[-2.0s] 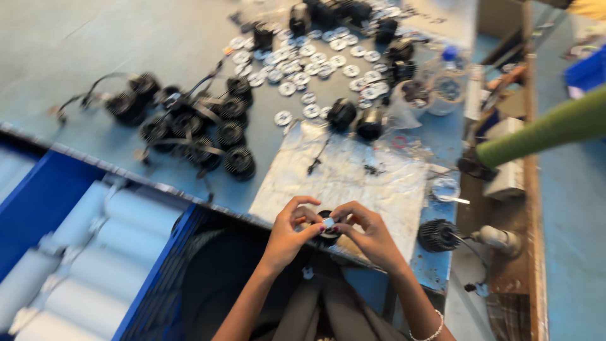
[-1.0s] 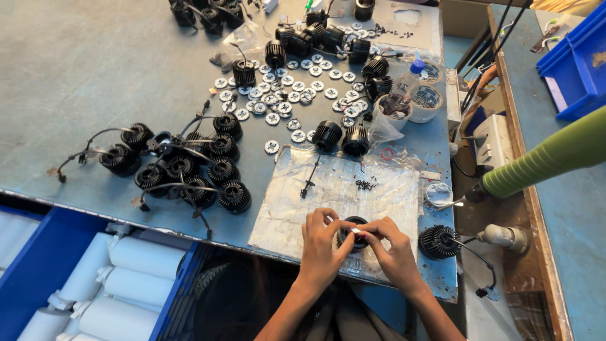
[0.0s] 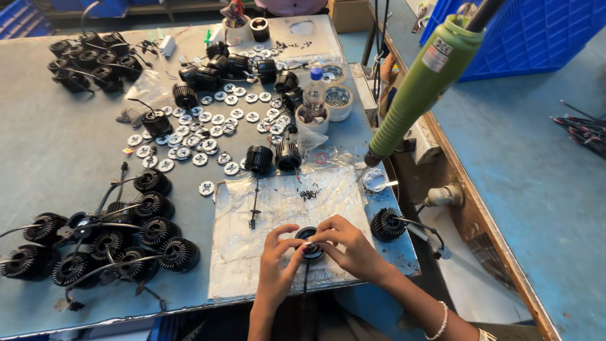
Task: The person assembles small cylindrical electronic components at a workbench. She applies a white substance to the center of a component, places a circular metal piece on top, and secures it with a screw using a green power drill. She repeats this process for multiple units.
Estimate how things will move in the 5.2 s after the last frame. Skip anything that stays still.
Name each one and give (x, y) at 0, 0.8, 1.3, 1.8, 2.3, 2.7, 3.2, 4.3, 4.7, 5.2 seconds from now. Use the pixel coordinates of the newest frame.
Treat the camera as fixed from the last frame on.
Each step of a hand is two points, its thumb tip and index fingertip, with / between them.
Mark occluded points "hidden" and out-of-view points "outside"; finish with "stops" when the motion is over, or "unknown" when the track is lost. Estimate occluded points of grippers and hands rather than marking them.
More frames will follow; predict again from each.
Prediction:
thin white applicator stick: (388, 185) (388, 185) (376, 185) (374, 177) (371, 181) (376, 182) (381, 185) (321, 235) (310, 248) (308, 252)
left hand: (306, 250)/(306, 244) (297, 248)/(297, 245) (298, 252)/(299, 248) (296, 251)/(297, 247) (296, 252)/(296, 248) (295, 253)/(296, 249) (295, 253)/(295, 249) (294, 257)/(294, 248) stops
right hand: (320, 248)/(313, 241) (409, 177)/(407, 163) (388, 186)/(388, 178) (386, 181)/(383, 176) (383, 183)/(378, 179) (387, 179)/(385, 177) (396, 181)/(394, 181) (341, 235)/(336, 229) (325, 255)/(321, 248) (327, 261)/(317, 256)

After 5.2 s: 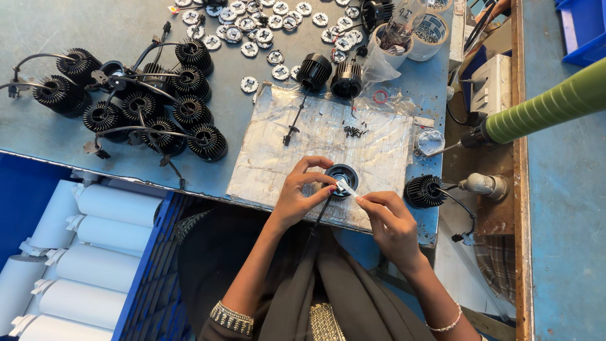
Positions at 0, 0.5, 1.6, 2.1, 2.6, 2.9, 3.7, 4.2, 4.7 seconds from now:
right hand: (366, 206)/(360, 198) (369, 209)/(361, 201) (359, 220)/(354, 210) (362, 222)/(357, 213) (373, 208)/(370, 198) (370, 207)/(368, 197) (373, 201)/(372, 193) (368, 205)/(365, 196) (369, 198)/(368, 189)

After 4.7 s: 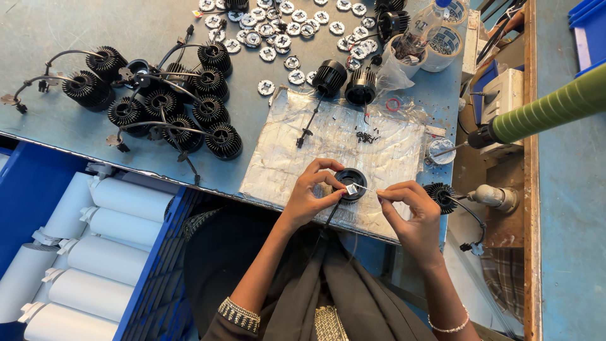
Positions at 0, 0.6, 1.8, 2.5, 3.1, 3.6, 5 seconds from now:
black round lamp housing with cable: (350, 185) (350, 184) (348, 185) (349, 184) (350, 184) (348, 183) (360, 223)
small white square LED chip: (351, 189) (351, 188) (350, 188) (351, 186) (354, 182) (351, 179) (351, 221)
thin white applicator stick: (365, 189) (366, 195) (443, 159) stops
left hand: (343, 195)/(340, 190) (343, 195)/(341, 190) (341, 194)/(340, 189) (344, 194)/(341, 189) (353, 206)/(349, 178) (356, 206)/(349, 180) (376, 259)/(347, 226)
right hand: (379, 202)/(379, 192) (382, 210)/(381, 201) (458, 166)/(456, 158) (362, 193)/(360, 182) (366, 183)/(367, 185) (359, 181)/(364, 180) (366, 247)/(366, 219)

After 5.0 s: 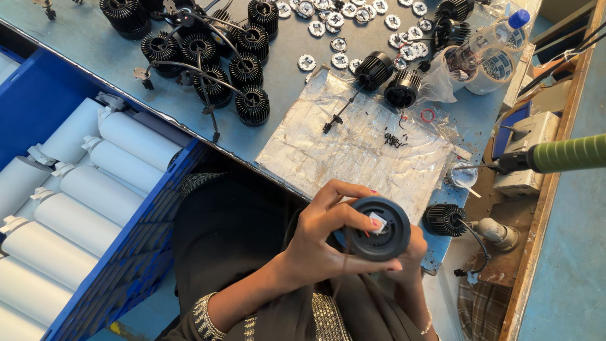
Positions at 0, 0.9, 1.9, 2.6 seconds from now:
black round lamp housing with cable: (377, 228) (379, 240) (350, 201) (353, 199)
small white square LED chip: (377, 224) (375, 237) (349, 199) (352, 196)
left hand: (390, 268)/(373, 228) (385, 282)/(366, 244) (360, 222)/(351, 199) (354, 220)/(352, 198)
right hand: (371, 252)/(376, 225) (375, 266)/(379, 241) (377, 209)/(373, 198) (370, 215)/(358, 201)

